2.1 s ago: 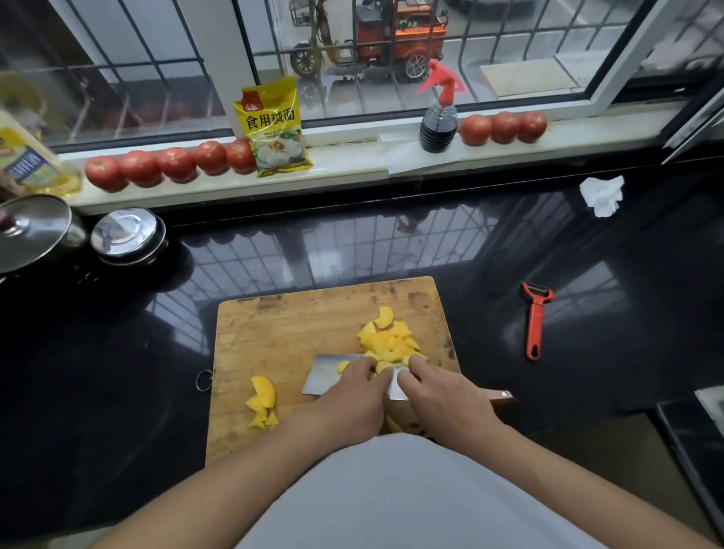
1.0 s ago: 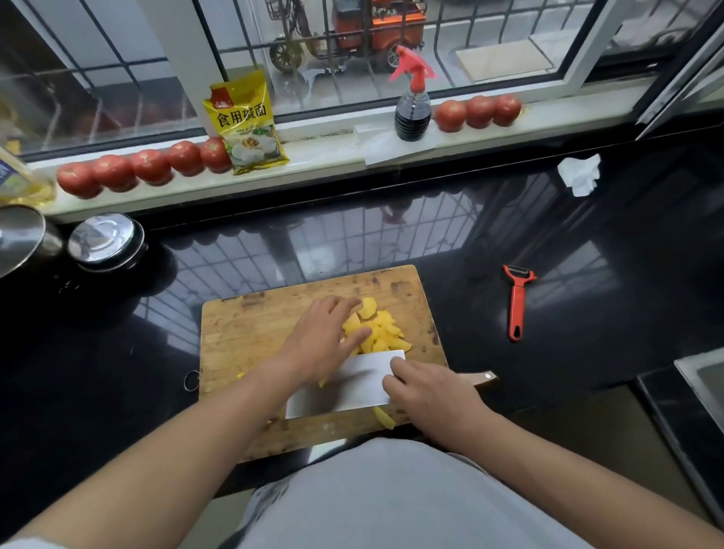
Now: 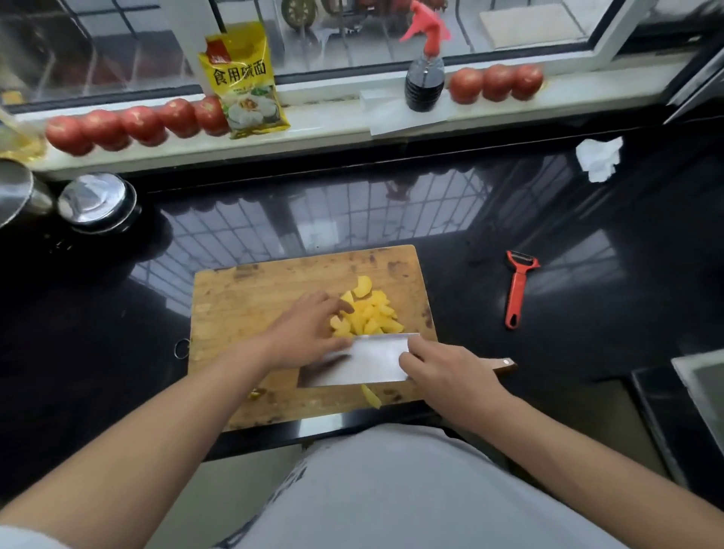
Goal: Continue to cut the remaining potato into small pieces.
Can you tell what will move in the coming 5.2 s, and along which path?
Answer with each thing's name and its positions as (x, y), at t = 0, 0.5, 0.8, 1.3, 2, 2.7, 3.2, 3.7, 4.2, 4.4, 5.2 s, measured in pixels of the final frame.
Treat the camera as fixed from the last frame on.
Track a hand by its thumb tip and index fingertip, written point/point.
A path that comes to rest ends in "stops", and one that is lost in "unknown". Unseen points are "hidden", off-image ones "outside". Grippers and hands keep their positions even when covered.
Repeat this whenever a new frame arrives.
steel cleaver: (368, 360) (351, 374) (350, 383) (376, 360) (346, 335) (319, 337) (339, 333) (329, 350) (306, 335) (315, 345) (315, 350)
long potato wedge: (236, 354) (236, 354) (236, 354) (236, 354) (261, 334) (307, 347) (315, 344) (312, 350) stops
left hand: (350, 336)/(350, 312) (341, 342)/(336, 310) (287, 296)/(285, 289) (214, 397)/(213, 384) (268, 337)/(258, 340) (307, 341)/(300, 344) (314, 342)/(312, 337) (302, 371)/(309, 358) (302, 375)/(304, 370) (300, 386)/(310, 360) (297, 378)/(310, 363)
right hand: (432, 379)/(423, 374) (421, 396)/(406, 390) (402, 398)/(390, 388) (413, 380)/(408, 379) (371, 365)/(371, 374) (348, 365)/(344, 368) (366, 365)/(366, 370) (362, 391)/(362, 389) (336, 372)/(337, 373) (339, 393)/(350, 387) (347, 390)/(352, 389)

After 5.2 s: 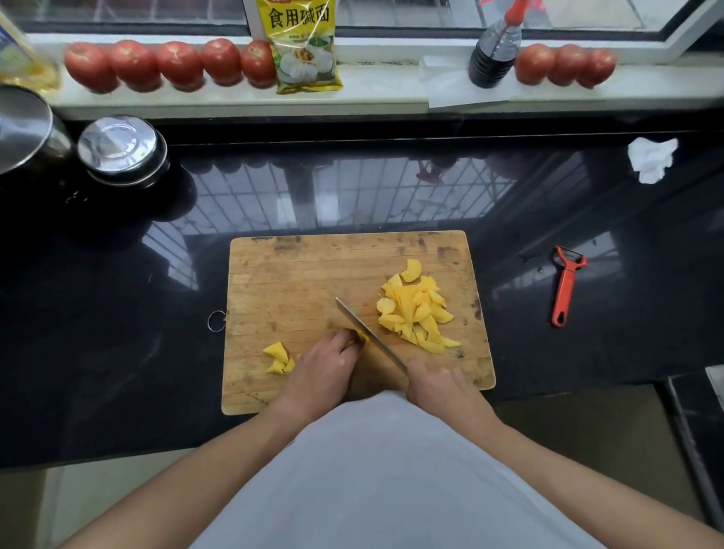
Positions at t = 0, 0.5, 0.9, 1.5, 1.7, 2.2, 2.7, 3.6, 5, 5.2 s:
steel cleaver: (373, 336) (373, 334) (358, 329) (374, 345) (358, 330) (374, 345) (370, 336) (373, 351) (371, 352) (352, 332)
left hand: (345, 362)/(356, 348) (340, 364)/(355, 348) (344, 363)/(351, 359) (339, 364)/(353, 351) (342, 369)/(351, 360) (334, 372)/(351, 352) (333, 374)/(349, 351) (331, 367)/(347, 351) (341, 379)/(352, 354) (346, 375)/(354, 359)
right hand: (409, 381)/(412, 380) (403, 385)/(411, 383) (389, 369)/(395, 371) (409, 392)/(412, 386) (394, 370)/(396, 373) (412, 392)/(413, 385) (408, 381)/(408, 382) (411, 397)/(413, 394) (413, 393)/(411, 389) (391, 371)/(389, 373)

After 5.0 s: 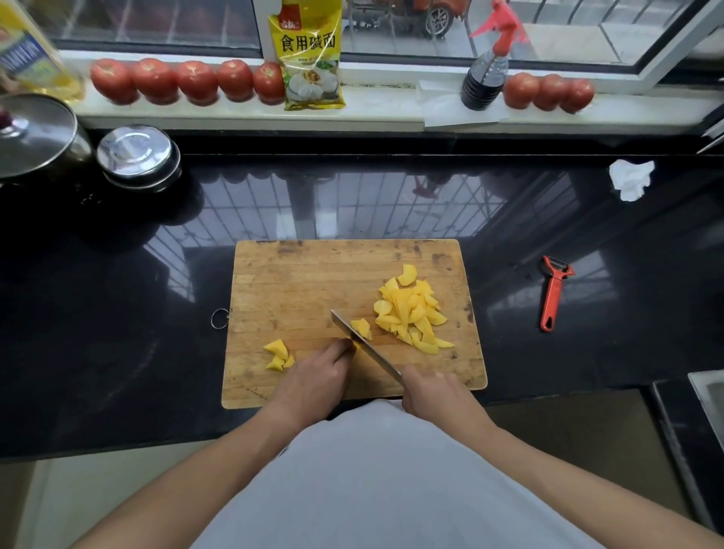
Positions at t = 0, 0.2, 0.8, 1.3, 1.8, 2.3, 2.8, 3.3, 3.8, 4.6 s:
steel cleaver: (368, 348) (350, 329) (363, 345) (357, 343) (355, 343) (363, 350) (347, 327) (358, 352) (355, 351) (341, 330)
left hand: (339, 376)/(349, 352) (344, 372)/(351, 356) (339, 385)/(345, 355) (336, 400)/(344, 361) (337, 391)/(347, 363) (336, 395)/(346, 360) (335, 397)/(346, 362) (337, 398)/(345, 363) (336, 406)/(340, 366) (336, 400)/(343, 375)
right hand: (407, 387)/(406, 384) (387, 366)/(385, 368) (411, 379)/(403, 379) (396, 378)/(397, 383) (394, 385)/(392, 379) (404, 386)/(401, 386) (388, 368)/(384, 372) (403, 389)/(397, 384) (398, 387)/(397, 390) (383, 360)/(380, 365)

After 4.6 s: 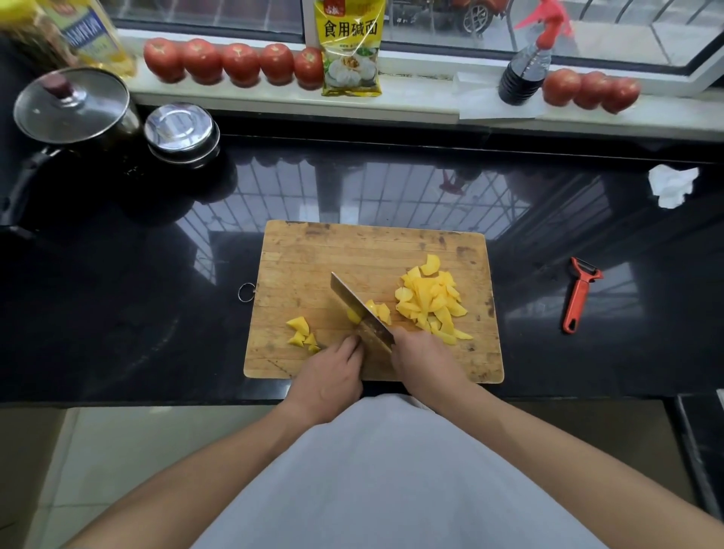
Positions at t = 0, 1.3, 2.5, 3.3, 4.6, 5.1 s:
steel cleaver: (363, 311) (380, 330) (379, 322) (393, 333) (390, 298) (407, 298)
triangular potato chunk: (299, 325) (299, 325) (299, 325) (299, 325) (299, 325) (352, 309)
left hand: (352, 379)/(360, 356) (354, 375)/(358, 349) (364, 341)/(373, 353) (367, 339)/(378, 352) (282, 319)/(285, 315) (359, 313)/(347, 319)
right hand: (402, 343)/(398, 348) (416, 366)/(414, 367) (411, 357)/(410, 363) (433, 369)/(431, 370) (425, 324)/(422, 328) (428, 331)/(426, 336)

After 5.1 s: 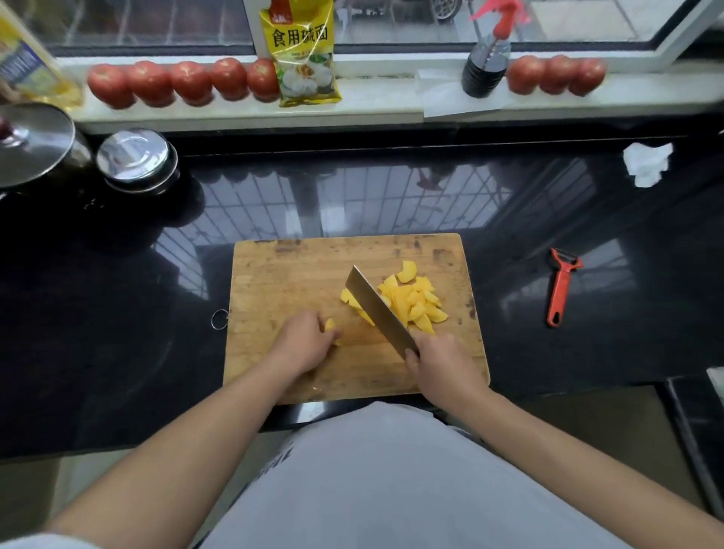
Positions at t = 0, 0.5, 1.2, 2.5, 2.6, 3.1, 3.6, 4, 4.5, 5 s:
steel cleaver: (382, 311) (357, 333) (368, 336) (357, 319) (354, 326) (340, 310) (350, 327) (352, 334) (354, 319) (370, 319)
triangular potato chunk: (329, 326) (347, 337) stops
left hand: (337, 330)/(325, 337) (341, 336)/(341, 351) (344, 334)/(355, 329) (339, 338)/(351, 332) (338, 338)/(353, 333) (341, 340)/(359, 336) (336, 336)/(355, 331) (341, 342)/(357, 346) (338, 335)/(351, 339) (334, 339)/(342, 333)
right hand: (406, 344)/(406, 348) (401, 368)/(402, 374) (403, 374)/(401, 379) (389, 356)/(391, 363) (387, 361)/(388, 370) (375, 347)/(374, 357) (388, 363)/(386, 369) (396, 373)/(389, 374) (384, 356)/(385, 365) (394, 357)/(395, 363)

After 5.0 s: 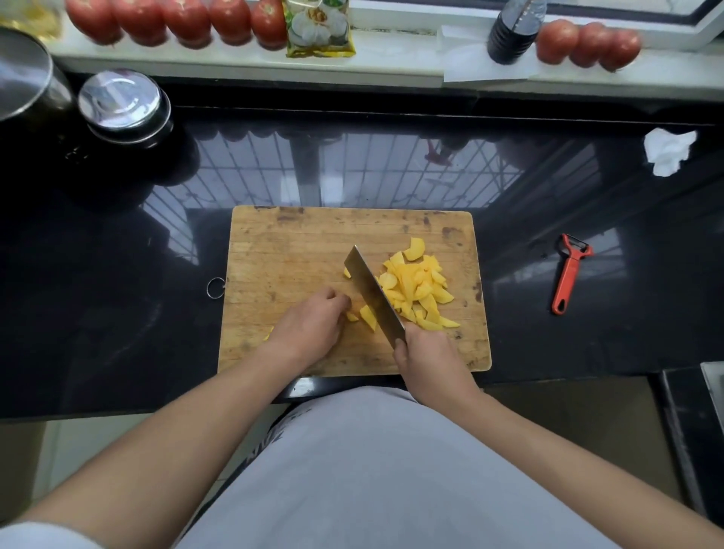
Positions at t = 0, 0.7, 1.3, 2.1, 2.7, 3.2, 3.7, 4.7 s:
steel cleaver: (376, 297) (353, 305) (363, 315) (373, 323) (386, 308) (359, 320) (345, 303) (357, 278)
left hand: (336, 315)/(344, 310) (340, 327)/(356, 338) (344, 321)/(354, 330) (342, 321)/(355, 331) (348, 320)/(359, 304) (341, 323)/(348, 325) (330, 326)/(343, 326) (280, 353)/(291, 325)
right hand: (399, 337)/(399, 343) (384, 343)/(383, 349) (406, 345)/(406, 358) (412, 355)/(412, 360) (414, 345)/(411, 354) (397, 353)/(395, 360) (382, 340)/(381, 347) (388, 312)/(394, 322)

